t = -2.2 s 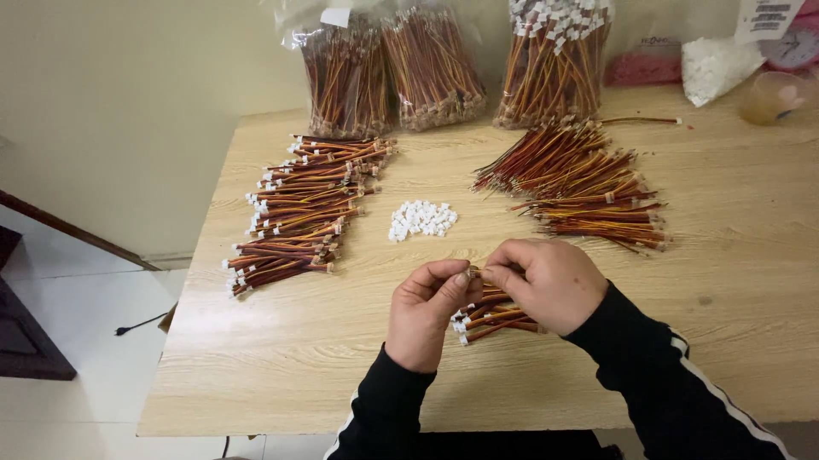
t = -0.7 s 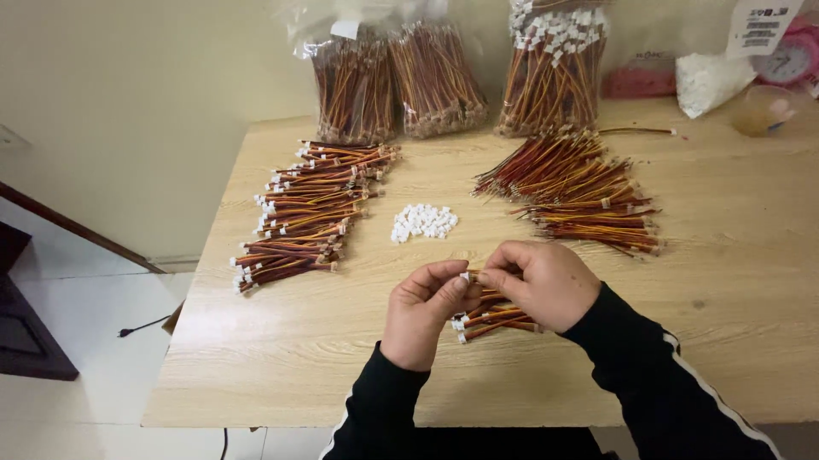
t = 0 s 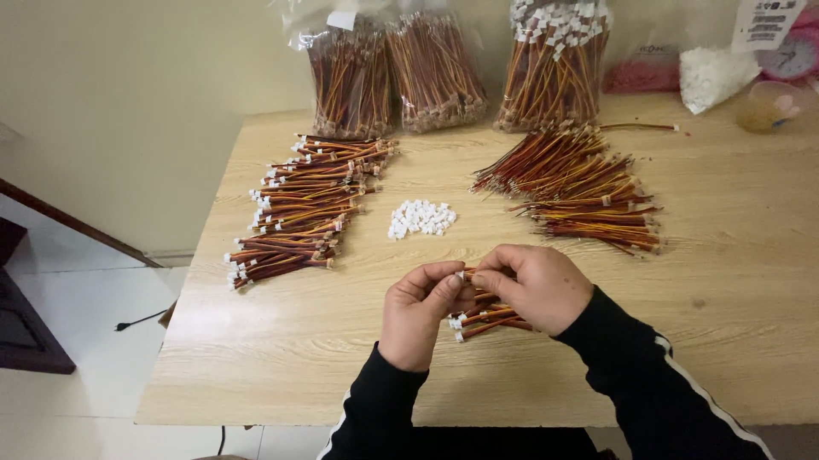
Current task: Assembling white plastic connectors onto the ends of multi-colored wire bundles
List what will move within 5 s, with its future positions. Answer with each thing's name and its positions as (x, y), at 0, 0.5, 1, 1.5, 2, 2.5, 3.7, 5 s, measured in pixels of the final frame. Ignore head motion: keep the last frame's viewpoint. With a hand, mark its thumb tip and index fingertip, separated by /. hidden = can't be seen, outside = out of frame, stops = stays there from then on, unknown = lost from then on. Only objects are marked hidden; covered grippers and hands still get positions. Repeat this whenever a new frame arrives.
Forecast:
red, yellow and brown wire bundle: (473, 271) (468, 272) (467, 268) (464, 269) (465, 269) (473, 261) (492, 265) hidden
red, yellow and brown wire bundle: hidden hidden hidden hidden hidden hidden (569, 190) (503, 261)
left hand: (458, 279)/(462, 268) (452, 281)/(455, 268) (454, 274)/(458, 263) (449, 276)/(452, 264) (453, 274)/(454, 258) (460, 267)/(462, 258) (444, 293)/(445, 276) (471, 275)/(476, 280)
right hand: (481, 280)/(482, 279) (471, 277)/(477, 281) (472, 270)/(471, 273) (470, 272)/(466, 271) (470, 269)/(471, 276) (472, 258)/(475, 269) (592, 196)/(593, 202) (535, 240)/(532, 250)

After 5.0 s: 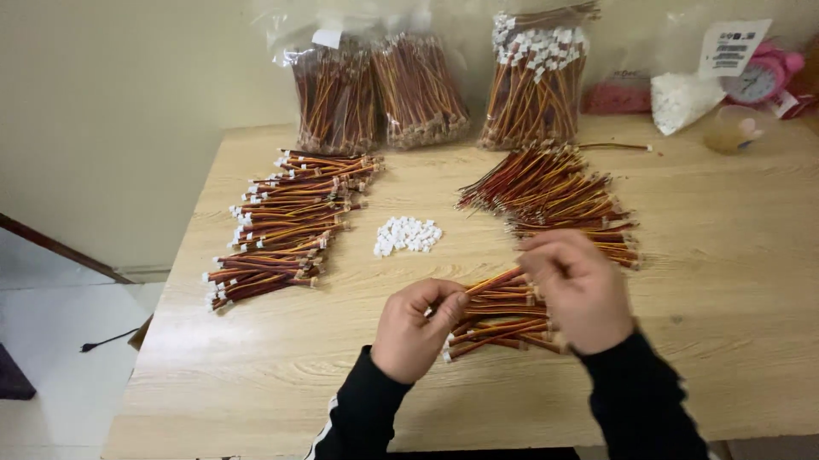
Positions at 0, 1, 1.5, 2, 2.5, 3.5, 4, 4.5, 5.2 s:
red, yellow and brown wire bundle: (494, 281) (461, 306) (466, 308) (461, 294) (462, 296) (459, 301) (460, 292) (456, 290) (465, 282)
left hand: (463, 296)/(468, 300) (445, 305)/(446, 306) (455, 309)/(455, 308) (447, 293)/(449, 296) (451, 298)/(454, 305) (448, 298)/(447, 298) (446, 301)/(444, 287) (440, 308)/(445, 283) (385, 268)/(373, 255)
right hand: (526, 261)/(523, 270) (466, 302)/(470, 305) (467, 305)/(470, 308) (466, 297)/(467, 303) (461, 298)/(465, 308) (460, 300)/(463, 305) (462, 294)/(463, 300) (457, 290)/(466, 303) (475, 280)/(475, 291)

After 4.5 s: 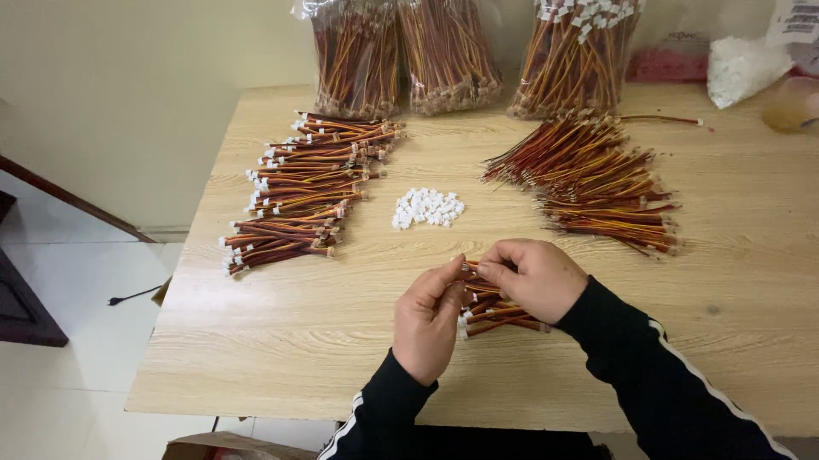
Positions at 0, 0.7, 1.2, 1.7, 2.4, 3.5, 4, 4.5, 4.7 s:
red, yellow and brown wire bundle: (477, 267) (487, 259) (490, 262) (488, 268) (489, 275) (483, 286) stops
small white plastic connector: hidden hidden (404, 223) (440, 251) (464, 268) (465, 283) stops
left hand: (459, 285)/(466, 260) (402, 240)/(390, 226) (410, 232)/(401, 228) (438, 256)/(435, 247) (459, 280)/(466, 258) (459, 285)/(467, 271) stops
right hand: (478, 267)/(487, 281) (497, 258)/(497, 269) (496, 260)/(496, 271) (494, 267)/(494, 277) (490, 274)/(500, 289) (494, 287)/(497, 298) (493, 285)/(496, 293) stops

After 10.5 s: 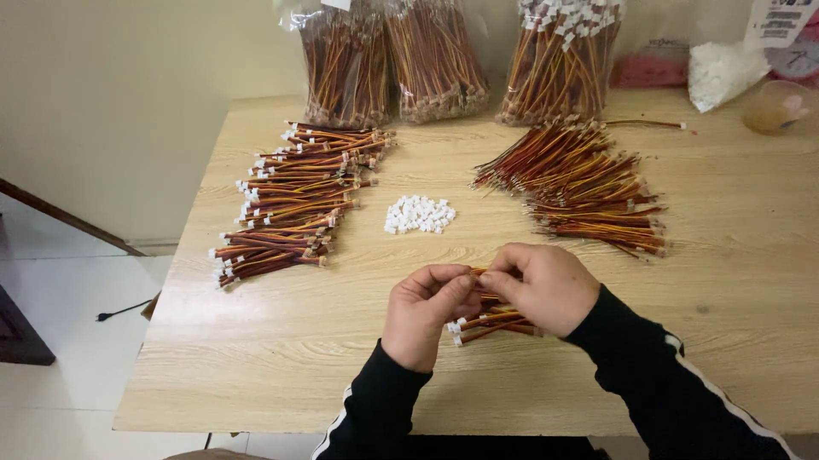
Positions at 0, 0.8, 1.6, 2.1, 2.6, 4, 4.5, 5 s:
red, yellow and brown wire bundle: (481, 277) (477, 274) (476, 276) (476, 283) (472, 285) (499, 276) hidden hidden
small white plastic connector: (472, 277) (468, 274) (463, 274) (465, 283) (461, 285) (453, 274) hidden hidden
red, yellow and brown wire bundle: hidden hidden hidden hidden hidden hidden (606, 229) (571, 205)
left hand: (467, 280)/(467, 273) (462, 277)/(462, 267) (458, 276)/(460, 265) (461, 287)/(464, 274) (456, 286)/(461, 276) (448, 276)/(447, 271) (436, 283)/(435, 271) (514, 286)/(495, 240)
right hand: (488, 278)/(492, 282) (482, 276)/(482, 279) (481, 279)/(482, 285) (481, 283)/(483, 288) (473, 288)/(479, 290) (654, 216)/(659, 215) (657, 238)/(665, 234) (622, 224)/(623, 213)

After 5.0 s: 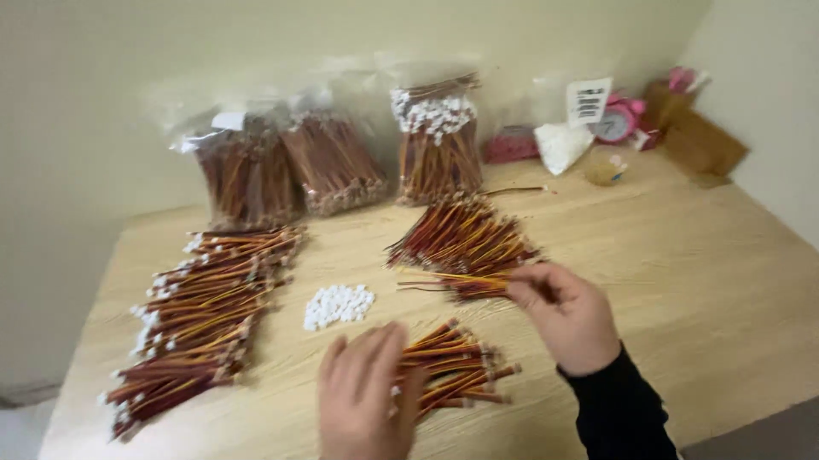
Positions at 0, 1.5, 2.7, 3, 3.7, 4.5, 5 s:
red, yellow and brown wire bundle: (467, 280) (449, 348) (411, 368) (414, 366) (405, 365) (401, 368) (409, 353)
left hand: (428, 371)/(400, 332) (392, 384)/(396, 394) (398, 377)/(399, 372) (399, 371)/(403, 375) (390, 367)/(395, 370) (385, 371)/(389, 372) (386, 376)/(393, 345)
right hand: (510, 289)/(509, 279) (500, 310)/(503, 321) (420, 365)/(427, 368) (424, 366)/(427, 367) (406, 366)/(411, 369) (404, 370)/(406, 375) (412, 356)/(419, 365)

